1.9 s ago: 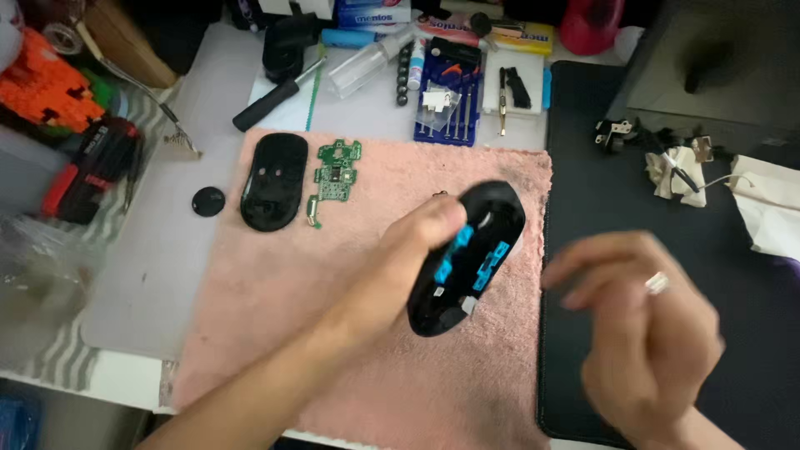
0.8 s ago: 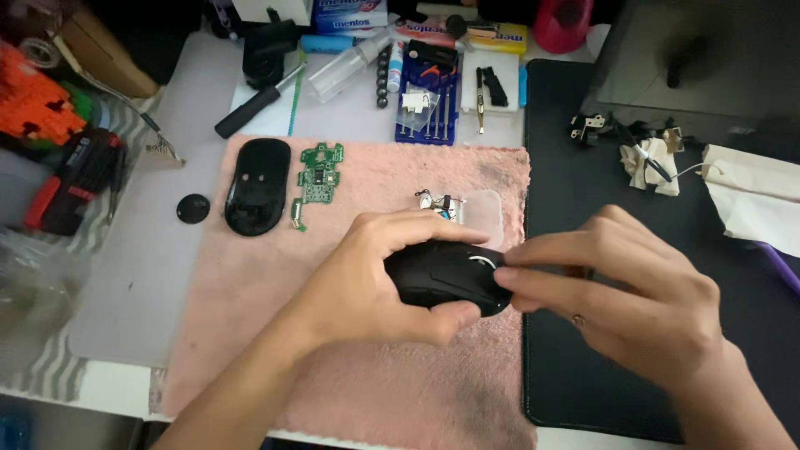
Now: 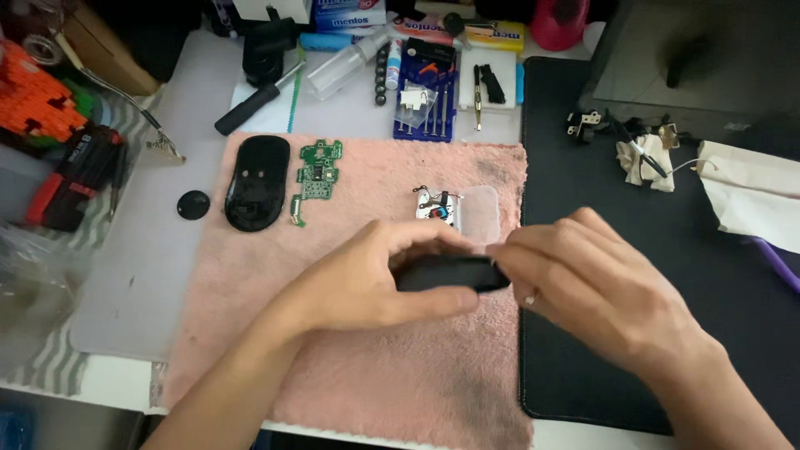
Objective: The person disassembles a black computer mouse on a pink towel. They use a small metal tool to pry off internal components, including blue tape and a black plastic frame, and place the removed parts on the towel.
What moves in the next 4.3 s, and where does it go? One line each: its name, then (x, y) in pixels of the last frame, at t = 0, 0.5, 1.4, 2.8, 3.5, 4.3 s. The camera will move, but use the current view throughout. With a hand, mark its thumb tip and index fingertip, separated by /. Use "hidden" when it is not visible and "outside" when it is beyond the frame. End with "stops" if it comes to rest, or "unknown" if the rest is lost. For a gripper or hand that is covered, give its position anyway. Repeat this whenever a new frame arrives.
black mouse shell with blue inserts: (450, 274) (450, 265) (448, 263) (446, 268) (466, 261) (495, 270)
small silver precision screwdriver: (528, 297) (549, 237) (538, 252) (536, 266) (529, 260) (567, 303)
left hand: (467, 310)/(474, 267) (456, 238)/(470, 247) (419, 228)/(483, 217) (434, 203)/(472, 214) (463, 333)/(430, 212) (418, 269)/(471, 208)
right hand: (513, 276)/(500, 254) (515, 244)/(491, 230) (543, 236)/(516, 221) (523, 270)/(505, 268) (465, 321)/(490, 208) (496, 299)/(494, 214)

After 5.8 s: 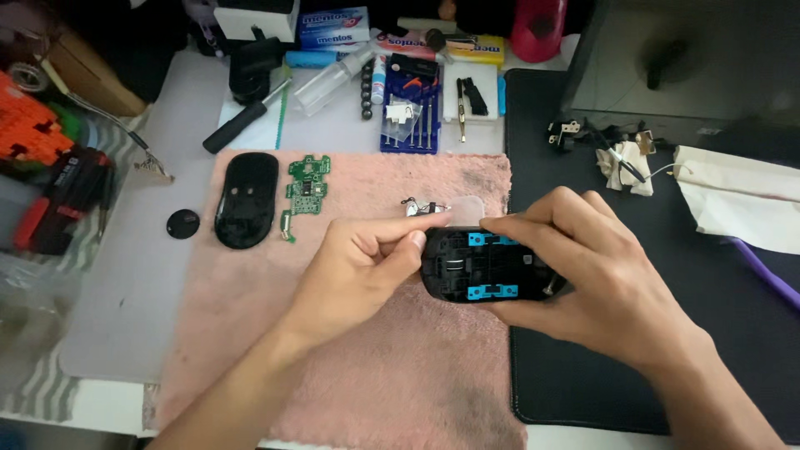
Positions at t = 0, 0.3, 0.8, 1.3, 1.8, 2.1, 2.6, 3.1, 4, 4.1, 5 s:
black mouse shell with blue inserts: (490, 265) (493, 266) (477, 281) (408, 247) (416, 258) stops
small silver precision screwdriver: (550, 288) (548, 285) (586, 265) (627, 244) (512, 268) (480, 275) (485, 271) (475, 281) (474, 286) (472, 287) (496, 284)
left hand: (423, 239)/(450, 214) (426, 245)/(453, 221) (415, 235)/(449, 232) (367, 172)/(458, 209) (385, 188)/(444, 229) (389, 181)/(414, 245) (395, 187)/(418, 251) (399, 188)/(422, 242) (402, 189)/(420, 248) (401, 189)/(420, 249) (397, 189)/(434, 246)
right hand: (487, 292)/(490, 220) (478, 305)/(489, 220) (465, 332)/(458, 242) (566, 269)/(546, 232) (520, 265)/(474, 277) (475, 279)/(450, 259) (468, 278)/(457, 266) (454, 286)/(443, 273) (449, 290)/(440, 271) (446, 286)/(442, 262) (466, 286)/(474, 291)

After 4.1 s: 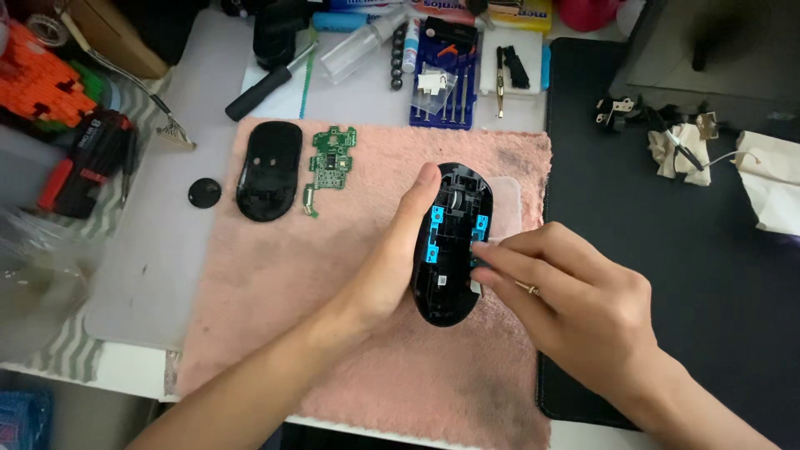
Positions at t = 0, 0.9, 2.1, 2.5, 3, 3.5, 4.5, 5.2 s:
black mouse shell with blue inserts: (451, 244) (449, 245) (516, 251) (522, 250) (547, 225) (549, 224) (544, 226) (468, 223)
small silver precision screwdriver: (509, 276) (539, 275) (574, 235) (577, 226) (601, 207) (610, 207) (608, 209) (637, 230)
black plastic mouse button piece: hidden hidden (449, 189) (393, 165) (374, 184) (395, 167) stops
left hand: (437, 165)/(453, 232) (431, 165)/(467, 229) (449, 201)/(460, 173) (359, 146)/(385, 114) (375, 142)/(380, 123) (371, 145)/(396, 113) (370, 194)/(381, 91) (420, 175)/(495, 184)
right hand: (479, 273)/(477, 247) (505, 275)/(513, 281) (514, 303)/(531, 215) (528, 309)/(534, 232) (565, 277)/(544, 214) (570, 270)/(550, 214) (567, 273)/(547, 212) (570, 257)/(573, 186)

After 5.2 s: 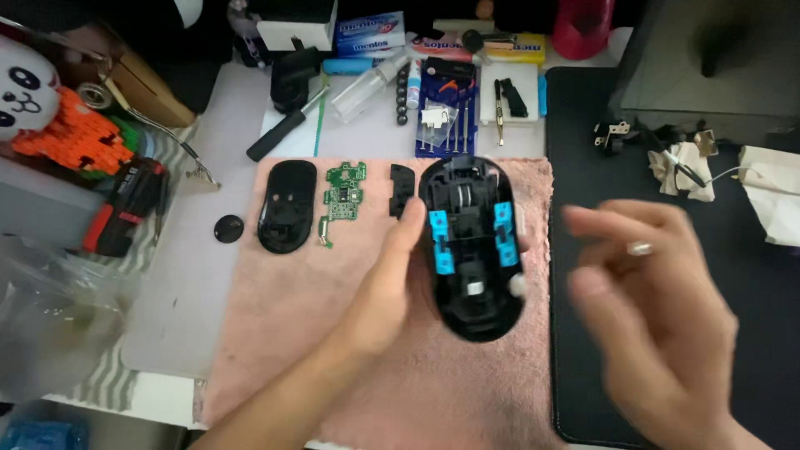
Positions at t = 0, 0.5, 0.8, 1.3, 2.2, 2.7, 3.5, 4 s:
black mouse shell with blue inserts: (471, 247) (470, 273) (473, 280) (482, 294) (484, 296) (489, 300) (489, 282) (462, 250)
small silver precision screwdriver: (629, 250) (602, 259) (546, 302) (530, 303) (552, 291) (567, 299) (667, 257) (623, 269)
left hand: (423, 205)/(496, 209) (435, 213)/(509, 232) (437, 217)/(506, 251) (462, 225)/(506, 272) (462, 221)/(519, 256) (466, 226)/(532, 268) (521, 332)/(488, 251) (427, 214)/(464, 242)
right hand: (568, 277)/(566, 210) (630, 247)/(587, 245) (545, 308)/(531, 292) (521, 305)/(505, 292) (548, 291)/(536, 292) (571, 288)/(559, 296) (674, 243)/(647, 245) (646, 252)/(611, 259)

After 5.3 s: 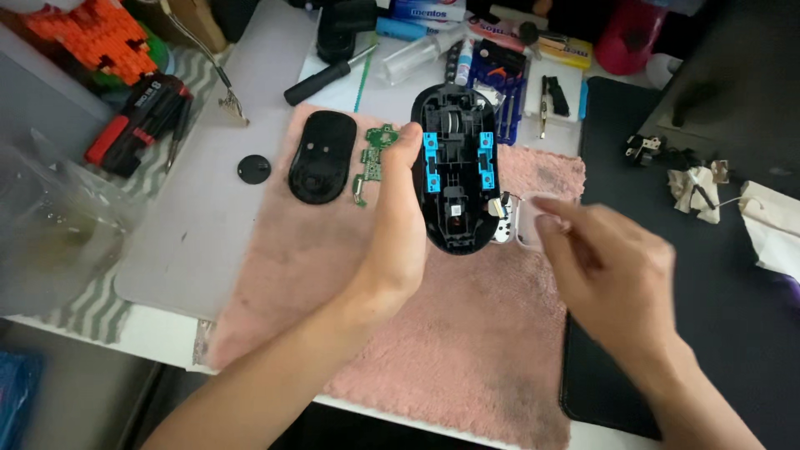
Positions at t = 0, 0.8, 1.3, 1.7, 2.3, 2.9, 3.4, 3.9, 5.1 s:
black mouse shell with blue inserts: (456, 169) (517, 234) (526, 258) (530, 260) (525, 265) (521, 269) (521, 258) (526, 281) (518, 292)
small silver precision screwdriver: hidden (634, 330) (571, 306) (560, 307) (555, 310) (538, 302) (598, 278) (579, 282) (579, 286)
left hand: (404, 138)/(409, 124) (486, 185)/(524, 150) (499, 206)/(534, 206) (504, 210)/(535, 211) (498, 213)/(526, 216) (501, 217)/(526, 215) (496, 202)/(526, 217) (525, 221)/(562, 215) (531, 237)/(560, 231)
right hand: (543, 227)/(531, 207) (619, 313)/(595, 293) (553, 311)/(544, 290) (545, 305)/(539, 293) (537, 303)/(536, 295) (539, 313)/(529, 286) (590, 278)/(581, 274) (566, 278)/(564, 276) (566, 285)/(554, 282)

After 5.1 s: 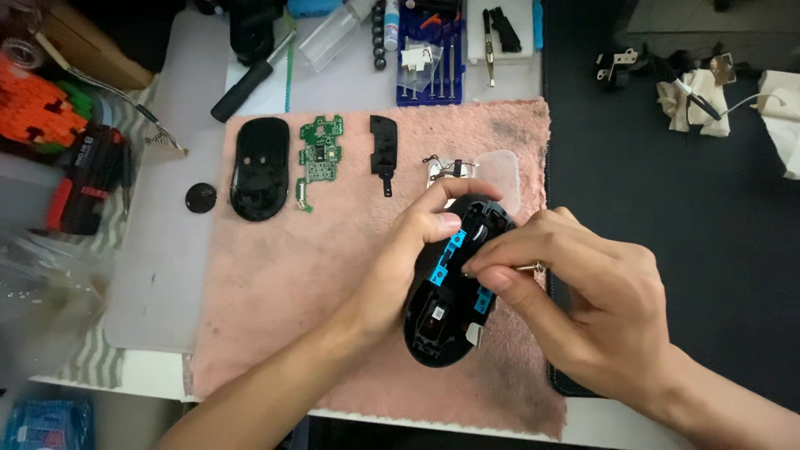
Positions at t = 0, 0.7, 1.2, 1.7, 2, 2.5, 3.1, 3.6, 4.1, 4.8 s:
black mouse shell with blue inserts: (456, 280) (456, 283) (452, 286) (456, 286) (450, 286) (455, 280) (456, 284) (455, 279) (455, 274) (471, 213)
small silver precision screwdriver: (504, 269) (497, 298) (503, 294) (496, 297) (498, 293) (502, 288) (506, 282) (517, 276) (529, 270) (516, 238)
left hand: (454, 218)/(497, 199) (457, 205)/(502, 197) (456, 204)/(509, 207) (462, 208)/(508, 210) (457, 205)/(505, 208) (457, 201)/(497, 200) (461, 208)/(503, 197) (456, 203)/(505, 200) (453, 199)/(503, 185) (421, 171)/(452, 132)
right hand: (486, 271)/(478, 267) (469, 299)/(467, 292) (476, 295)/(480, 300) (466, 300)/(468, 290) (474, 312)/(465, 306) (482, 301)/(464, 307) (488, 281)/(490, 277) (468, 314)/(462, 309) (494, 282)/(501, 269) (468, 277)/(494, 158)

